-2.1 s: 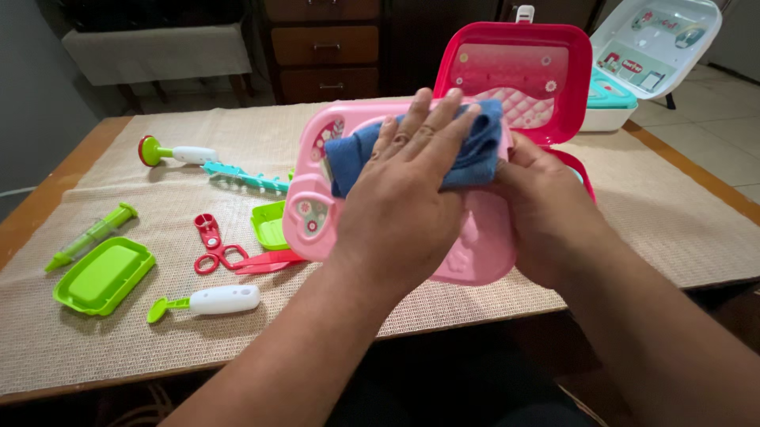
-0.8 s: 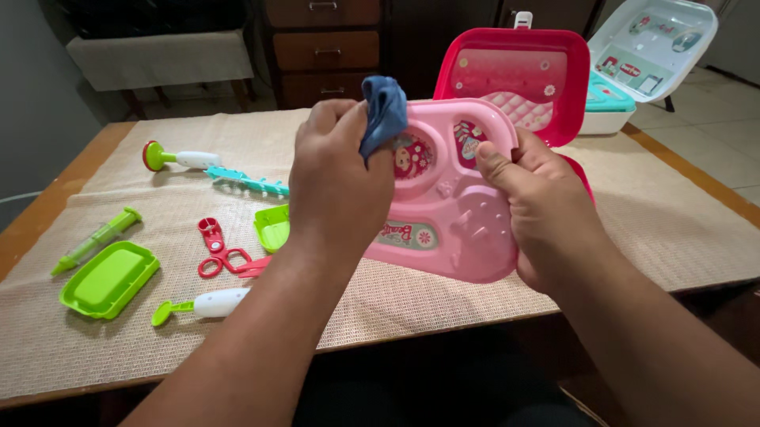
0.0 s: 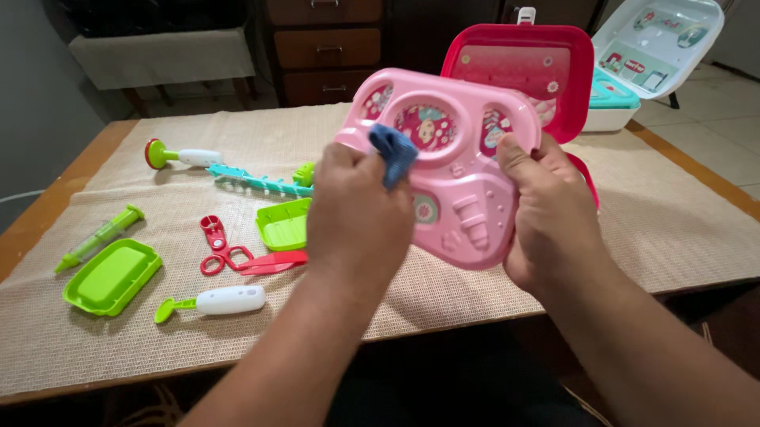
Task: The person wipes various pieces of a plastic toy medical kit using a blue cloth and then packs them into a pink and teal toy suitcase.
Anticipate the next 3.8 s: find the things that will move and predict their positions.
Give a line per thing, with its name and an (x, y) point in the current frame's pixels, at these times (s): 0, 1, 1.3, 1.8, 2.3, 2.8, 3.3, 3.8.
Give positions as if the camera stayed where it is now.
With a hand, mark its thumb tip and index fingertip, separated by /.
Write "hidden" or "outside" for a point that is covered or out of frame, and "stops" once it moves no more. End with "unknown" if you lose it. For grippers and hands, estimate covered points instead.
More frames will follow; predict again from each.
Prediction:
blue cloth: (392, 152) (404, 192) (367, 253) (382, 279) stops
light pink toy tray insert: (430, 166) (456, 161) (524, 142) (567, 158) (500, 229) (526, 142) (562, 144) (521, 148)
left hand: (405, 175)/(386, 168) (416, 183)/(417, 187) (377, 200)/(378, 214) (406, 170)/(395, 176) (421, 198)/(420, 206) (500, 171)/(498, 170) (479, 148)/(483, 171) (459, 122)/(460, 146)
right hand: (510, 138)/(496, 126) (546, 140)/(524, 122) (622, 132)/(593, 130) (675, 143)/(637, 140) (588, 197)/(557, 197) (589, 165)/(604, 142) (622, 141)/(601, 133) (626, 155)/(609, 157)

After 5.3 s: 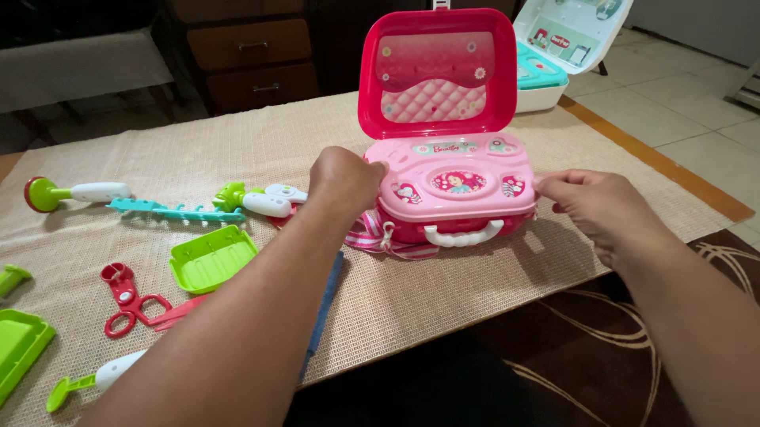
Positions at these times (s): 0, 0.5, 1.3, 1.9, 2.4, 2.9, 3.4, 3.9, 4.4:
pink and teal toy suitcase: (446, 160) (446, 160) (446, 160) (446, 160) (446, 160) (447, 155) (453, 178) (450, 191) (451, 190)
left hand: (385, 168)/(367, 186) (382, 168)/(366, 183) (444, 156)/(407, 137) (437, 161)/(402, 133) (390, 119)/(337, 100) (379, 117)/(372, 99) (356, 136)/(372, 153) (430, 195)/(403, 151) (464, 235)/(444, 172)
right hand: (535, 184)/(533, 190) (531, 182)/(529, 189) (476, 149)/(490, 134) (475, 155)/(490, 131) (508, 99)/(535, 86) (526, 75)/(516, 72) (569, 122)/(530, 126) (517, 176)/(513, 140) (475, 239)/(473, 179)

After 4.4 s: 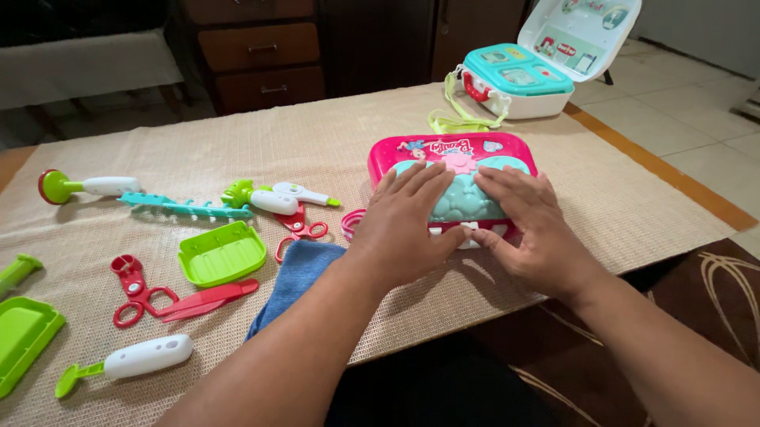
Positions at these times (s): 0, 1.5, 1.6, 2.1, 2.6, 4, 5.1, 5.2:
blue cloth: (294, 282) (294, 282) (294, 282) (294, 282) hidden (290, 317) (423, 150) (436, 145)
pink and teal toy suitcase: (454, 190) (455, 192) (462, 191) (469, 168) (435, 131) (438, 205) (448, 203) (445, 202)
left hand: (464, 234)/(447, 172) (410, 181)/(396, 195) (408, 168)/(371, 180) (423, 146)/(416, 161) (384, 117)/(384, 133) (315, 261)/(279, 261) (417, 172)/(424, 157) (422, 165)/(433, 156)
right hand: (475, 238)/(475, 180) (522, 180)/(535, 177) (524, 180)/(539, 175) (550, 171)/(556, 162) (550, 215)/(539, 222) (430, 160)/(460, 137) (490, 151)/(495, 133) (491, 151)/(495, 134)

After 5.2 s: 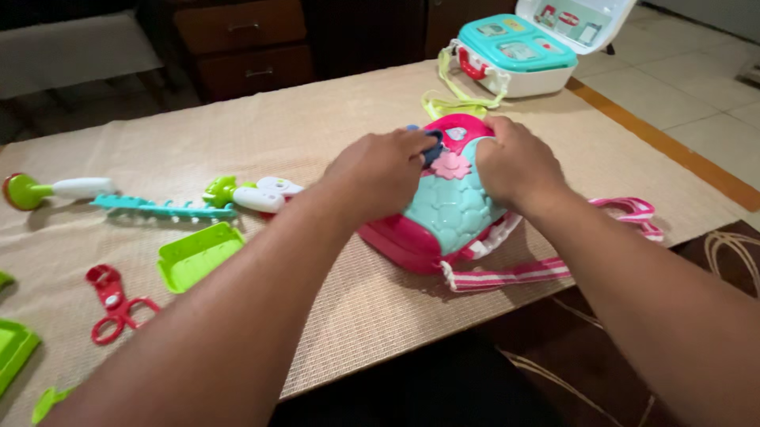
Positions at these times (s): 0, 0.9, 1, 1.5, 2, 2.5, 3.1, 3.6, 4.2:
blue cloth: (427, 146) (348, 174) (389, 136) (412, 187) (399, 212) (345, 200) (346, 272) (389, 110) (429, 126)
pink and teal toy suitcase: (439, 196) (433, 193) (435, 191) (435, 192) (435, 196) (438, 195) (453, 213) (468, 204) (467, 206)
left hand: (413, 158)/(426, 147) (348, 149)/(364, 140) (378, 128)/(391, 115) (379, 203)/(404, 184) (386, 234)/(395, 199) (361, 156)/(356, 155) (379, 212)/(361, 231) (388, 102)/(393, 82) (414, 122)/(429, 115)
right hand: (488, 140)/(492, 119) (490, 142)/(495, 117) (490, 142)/(495, 118) (488, 140)/(494, 120) (488, 143)/(495, 121) (485, 141)/(498, 114) (502, 173)/(519, 171) (475, 163)/(523, 130) (481, 170)/(531, 136)

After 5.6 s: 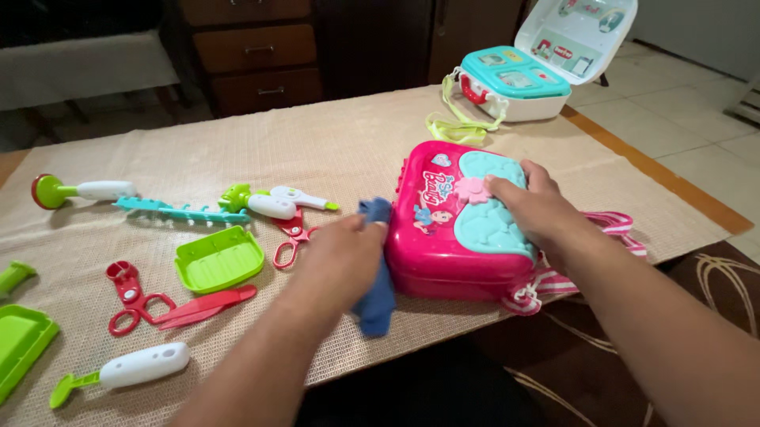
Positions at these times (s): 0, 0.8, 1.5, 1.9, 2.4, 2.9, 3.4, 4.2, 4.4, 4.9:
blue cloth: (376, 275) (364, 202) (542, 187) (510, 242) (524, 191) (365, 185) (343, 205) (353, 249) (368, 247) (325, 205)
pink and teal toy suitcase: (463, 219) (458, 209) (459, 206) (456, 198) (456, 206) (447, 208) (445, 212) (454, 207) (453, 208) (445, 194)
left hand: (375, 223)/(374, 231) (374, 171)/(383, 173) (521, 198)/(528, 172) (481, 241)/(499, 221) (498, 203)/(509, 182) (365, 207)/(366, 181) (344, 205)/(343, 194) (341, 214)/(352, 220) (350, 209)/(361, 215) (322, 158)/(334, 176)
right hand: (485, 180)/(519, 164) (494, 214)/(529, 203) (568, 164)/(524, 161) (562, 157)/(519, 154) (557, 168)/(520, 159) (515, 175)/(509, 156) (477, 192)/(471, 167) (515, 154)/(503, 180) (514, 154)/(498, 176) (514, 155)/(488, 166)

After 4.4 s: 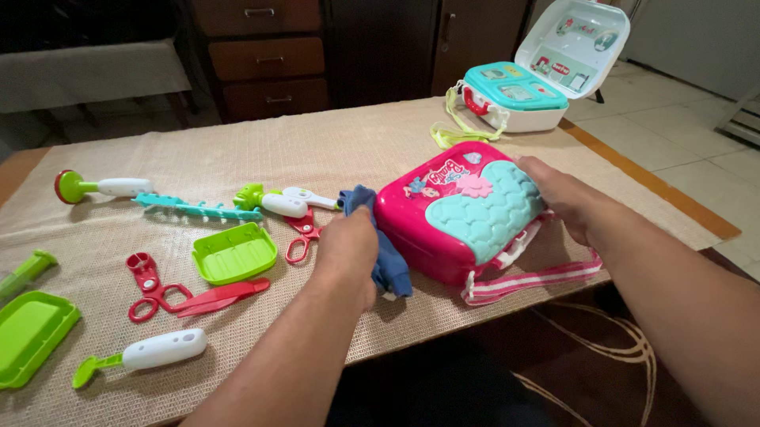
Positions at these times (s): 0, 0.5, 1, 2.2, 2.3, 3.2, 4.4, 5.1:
blue cloth: (380, 243) (341, 202) (495, 143) (307, 252) stops
pink and teal toy suitcase: (460, 211) (454, 195) (439, 214) (497, 209) (511, 207) (750, 262) outside outside
left hand: (363, 208)/(373, 214) (338, 159)/(348, 177) (469, 169)/(478, 138) (400, 176)/(381, 193) (424, 171)/(420, 201) (691, 214)/(662, 253) outside/(714, 317) outside/(705, 351)
right hand: (519, 160)/(503, 181) (519, 157)/(494, 169) (493, 167)/(469, 186) (569, 179)/(542, 184) (588, 178)/(553, 187) outside outside outside/(751, 412)

